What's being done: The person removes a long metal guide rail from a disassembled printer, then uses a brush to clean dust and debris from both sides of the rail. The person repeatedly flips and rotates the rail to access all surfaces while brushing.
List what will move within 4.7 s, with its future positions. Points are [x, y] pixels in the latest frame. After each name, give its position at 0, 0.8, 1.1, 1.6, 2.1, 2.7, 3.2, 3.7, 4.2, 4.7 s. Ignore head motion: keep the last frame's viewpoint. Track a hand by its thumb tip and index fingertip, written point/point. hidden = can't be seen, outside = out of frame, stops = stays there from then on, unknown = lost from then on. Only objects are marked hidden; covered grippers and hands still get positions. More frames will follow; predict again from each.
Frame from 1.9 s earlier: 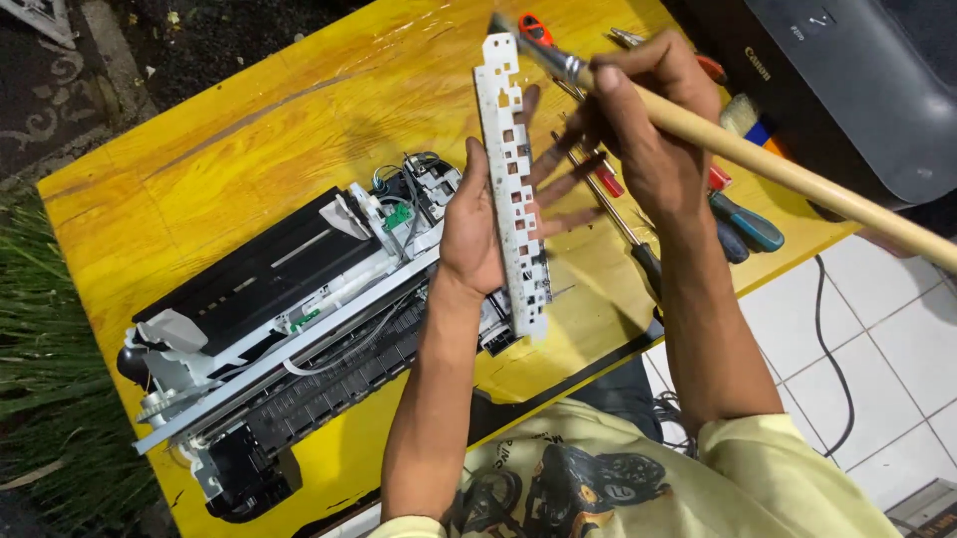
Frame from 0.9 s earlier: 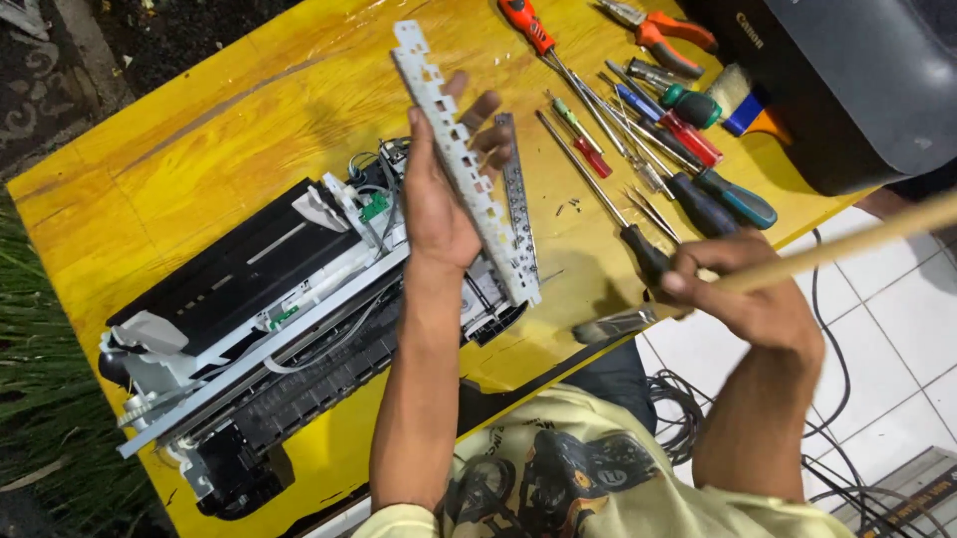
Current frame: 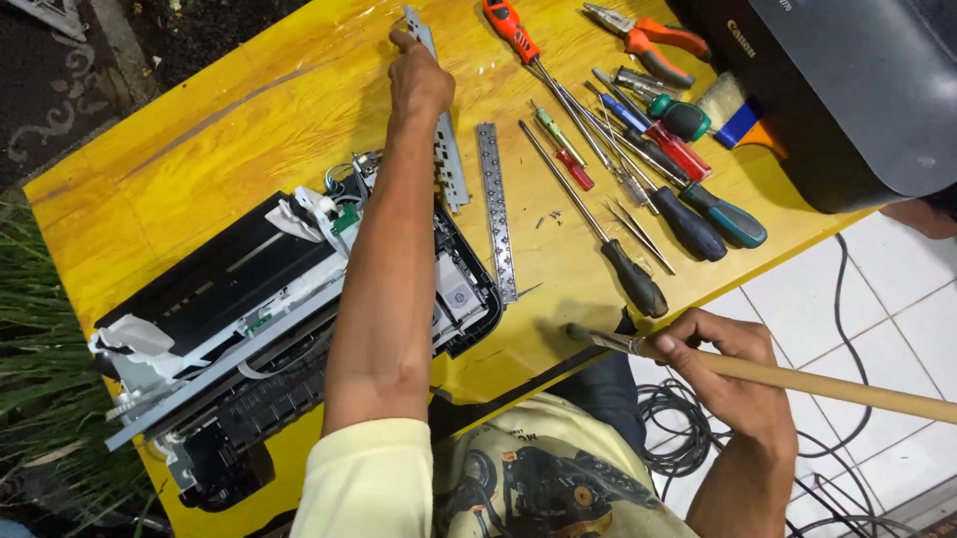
notched silver metal guide rail: [444, 127] [416, 94] stops
dark gray strip with small rollers: [496, 212] [496, 216] [498, 198] [489, 142] [480, 151] [489, 157] [474, 145] [484, 163] [475, 146] [467, 156]
long wooden-handled brush: [785, 380] [779, 396] [777, 396] [789, 340] [693, 235] [664, 342] [686, 404] [744, 223] [733, 294] [715, 307]
left hand: [433, 73]/[389, 24] [487, 164]/[482, 160] [496, 144]/[489, 149] [496, 90]/[526, 74] [483, 105]/[531, 90] [496, 103]/[531, 100] [481, 95]/[529, 93] [490, 107]/[535, 104] [477, 95]/[521, 86] [480, 98]/[492, 58]
right hand: [659, 346]/[663, 357] [617, 356]/[624, 373] [613, 362]/[620, 377] [684, 287]/[678, 276] [565, 129]/[583, 67] [555, 211]/[554, 179] [530, 296]/[516, 288] [607, 124]/[598, 118] [561, 263]/[553, 266] [584, 255]/[569, 250]

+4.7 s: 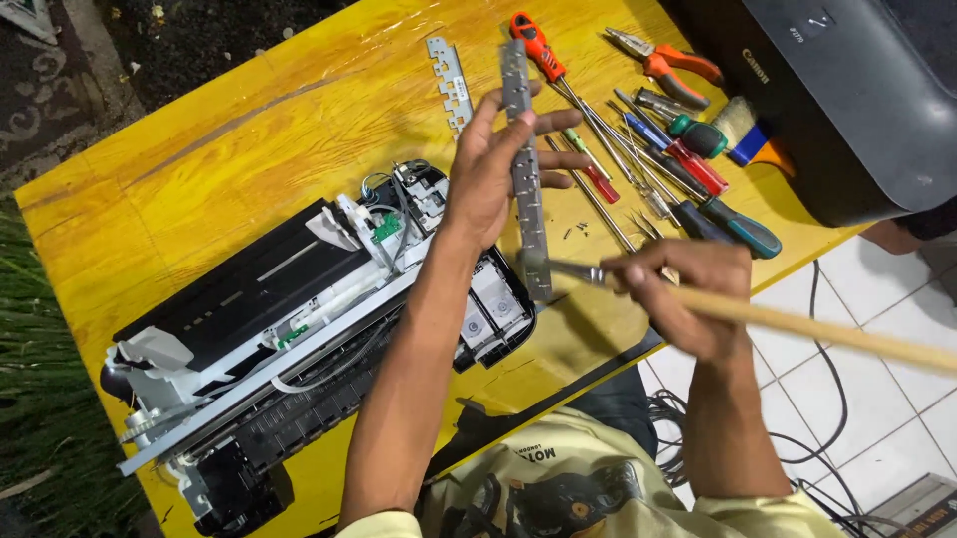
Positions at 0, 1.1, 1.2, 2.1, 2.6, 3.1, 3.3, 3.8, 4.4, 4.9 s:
notched silver metal guide rail: [456, 102] [456, 102] [456, 102] [456, 102] [456, 102] [456, 102] [456, 102] [473, 114] [505, 118] [469, 130]
dark gray strip with small rollers: [526, 170] [537, 177] [532, 171] [520, 147] [499, 137] [452, 141] [435, 135] [441, 139] [462, 133] [468, 136]
long wooden-handled brush: [763, 317] [783, 165] [784, 138] [855, 285] [727, 119] [671, 144] [653, 139] stops
left hand: [528, 116]/[534, 80] [528, 119]/[571, 106] [522, 115]/[562, 103] [529, 108]/[551, 87] [481, 95]/[504, 94] [394, 101]/[433, 57] [381, 94]/[415, 52] [390, 97]/[435, 58] [420, 92]/[457, 71] [434, 90]/[480, 50]
right hand: [634, 267]/[616, 263] [638, 136]/[628, 137] [641, 103]/[632, 101] [760, 279]/[753, 253] [725, 154]/[749, 142] [708, 150]/[721, 126] [617, 147]/[619, 123] [503, 134]/[514, 136] [553, 180]/[554, 169] [528, 201]/[533, 187]

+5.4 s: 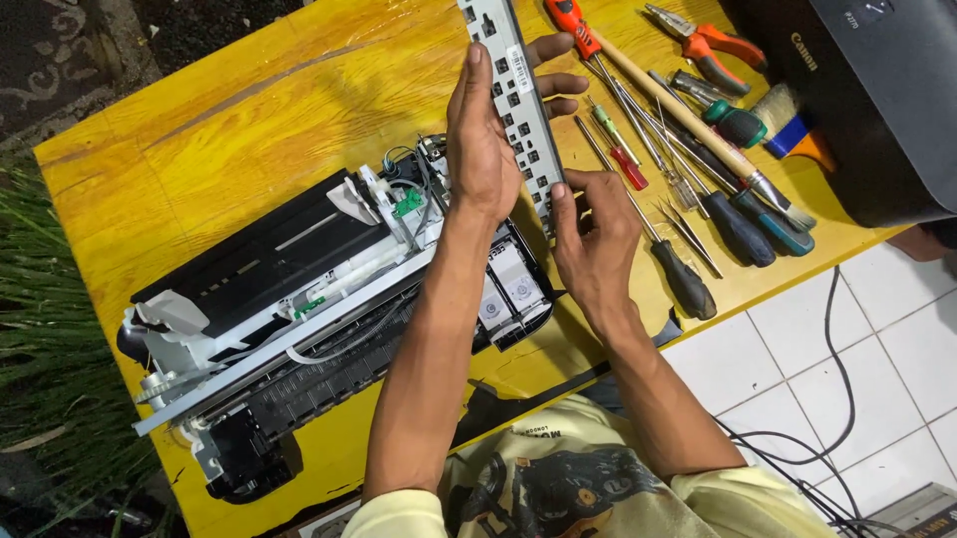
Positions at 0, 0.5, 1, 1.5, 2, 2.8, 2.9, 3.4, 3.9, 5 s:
notched silver metal guide rail: [517, 102] [515, 98] [507, 110] [513, 105] [590, 119] [726, 154] [723, 164] [726, 172] [687, 139] [608, 144]
dark gray strip with small rollers: [510, 117] [511, 114] [506, 123] [503, 118] [499, 120] [517, 126] [509, 126] [501, 125] [508, 126] [530, 125]
left hand: [473, 60]/[506, 8] [468, 59]/[482, 13] [474, 61]/outside [461, 66]/[458, 3] [471, 54]/[493, 9] [557, 102]/[559, 107] [561, 100]/[554, 118] [507, 67]/[543, 101] [565, 86]/[558, 113] [596, 118]/[579, 140]
right hand: [557, 186]/[559, 180] [562, 188]/[562, 175] [560, 201]/[563, 187] [567, 194]/[567, 177] [583, 192]/[581, 169] [646, 149]/[652, 144] [643, 154]/[661, 159] [665, 183]/[668, 170] [612, 196]/[587, 181] [594, 182]/[579, 181]

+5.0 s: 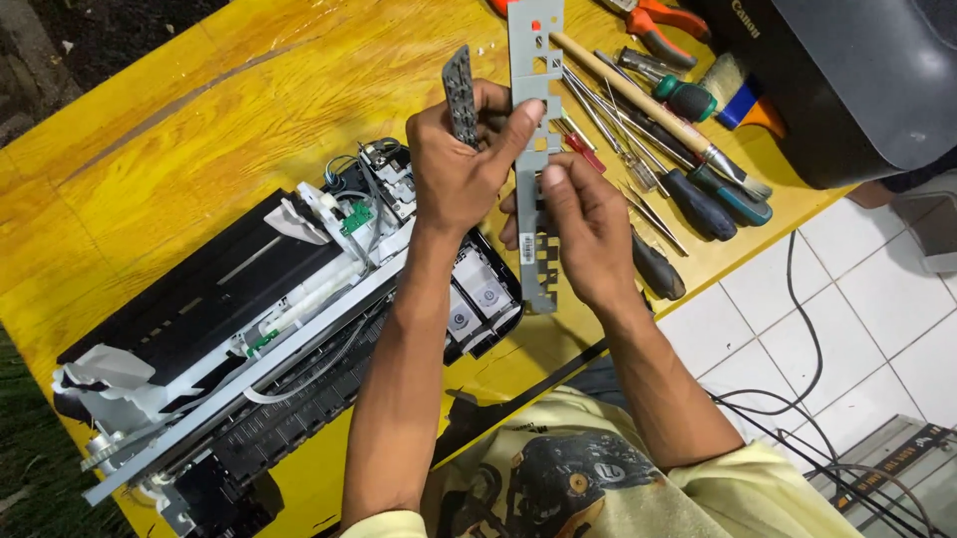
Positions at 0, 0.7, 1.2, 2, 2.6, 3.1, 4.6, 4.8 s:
notched silver metal guide rail: [537, 155] [539, 155] [538, 155] [491, 135] [480, 149] [483, 157] [500, 107] [499, 111]
dark gray strip with small rollers: [467, 127] [468, 130] [455, 119] [481, 123] [503, 151] [510, 165] [510, 106] [508, 104]
left hand: [534, 113]/[520, 137] [528, 105]/[511, 148] [493, 92]/[512, 117] [425, 71]/[485, 49] [449, 71]/[488, 33] [437, 71]/[489, 41] [490, 95]/[490, 49] [484, 91]/[492, 48]
right hand: [542, 179]/[528, 178] [545, 178]/[533, 194] [550, 181]/[524, 203] [490, 216]/[520, 165] [497, 226]/[515, 164] [534, 194]/[534, 164] [510, 192]/[531, 136] [507, 195]/[536, 134]

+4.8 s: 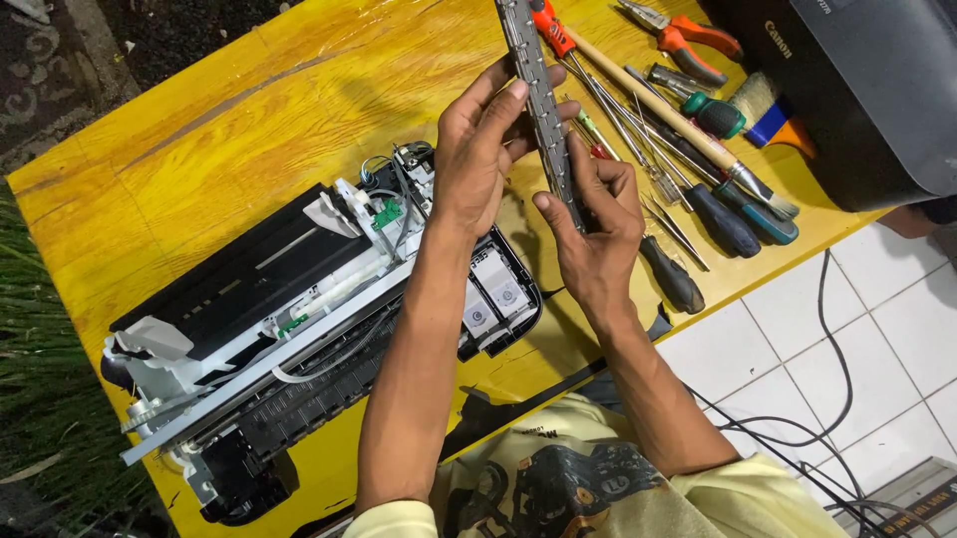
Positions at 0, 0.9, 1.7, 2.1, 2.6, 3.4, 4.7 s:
notched silver metal guide rail: [535, 117] [502, 117] [499, 115] [500, 115] [503, 108] [513, 120] [509, 117]
dark gray strip with small rollers: [544, 111] [514, 113] [510, 106] [510, 106] [514, 105] [528, 108] [523, 111]
left hand: [523, 96]/[533, 57] [479, 83]/[517, 30] [477, 85]/[503, 26] [479, 86]/[506, 26] [486, 82]/[508, 34] [498, 86]/[511, 42] [501, 84]/[516, 41]
right hand: [536, 198]/[569, 141] [519, 206]/[542, 158] [521, 202]/[532, 153] [517, 202]/[526, 157] [527, 204]/[532, 159] [547, 190]/[541, 146] [533, 217]/[549, 164]

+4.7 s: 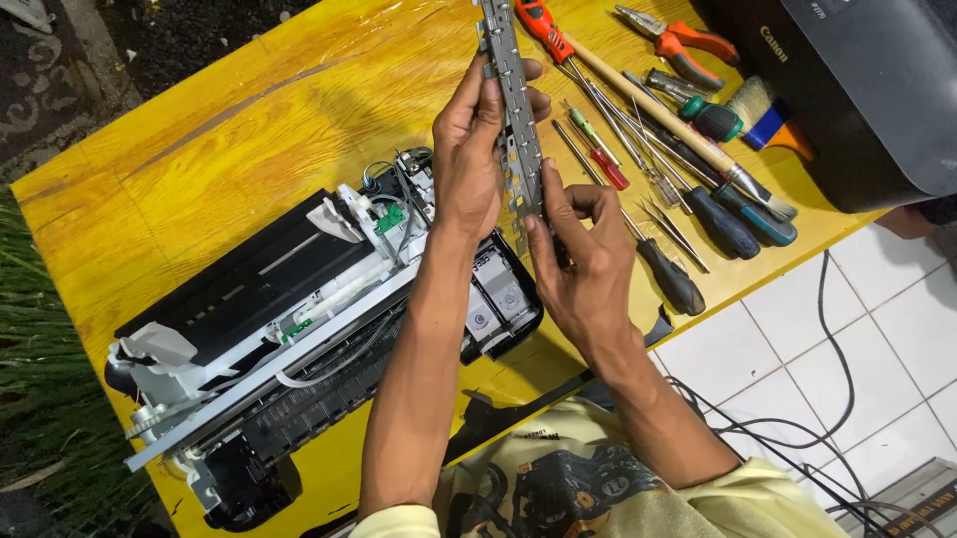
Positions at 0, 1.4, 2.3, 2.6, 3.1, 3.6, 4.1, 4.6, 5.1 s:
notched silver metal guide rail: [505, 123] [525, 117] [527, 125] [523, 122] [515, 127] [507, 110] [505, 131] [514, 143] [509, 135]
dark gray strip with small rollers: [519, 117] [543, 132] [545, 150] [556, 160] [543, 146] [542, 118] [533, 134] [569, 129] [635, 75]
left hand: [497, 90]/[512, 48] [523, 119]/[543, 77] [517, 125]/[544, 84] [513, 123]/[535, 76] [503, 112]/[525, 69] [472, 103]/[480, 60] [486, 94]/[515, 50] [484, 88]/[524, 78] [480, 83]/[516, 38]
right hand: [531, 220]/[545, 169] [542, 211]/[562, 160] [541, 237]/[557, 190] [559, 255]/[580, 199] [550, 254]/[573, 194] [568, 229]/[558, 182] [548, 219]/[569, 163] [633, 158]/[625, 121] [667, 141]/[689, 105]

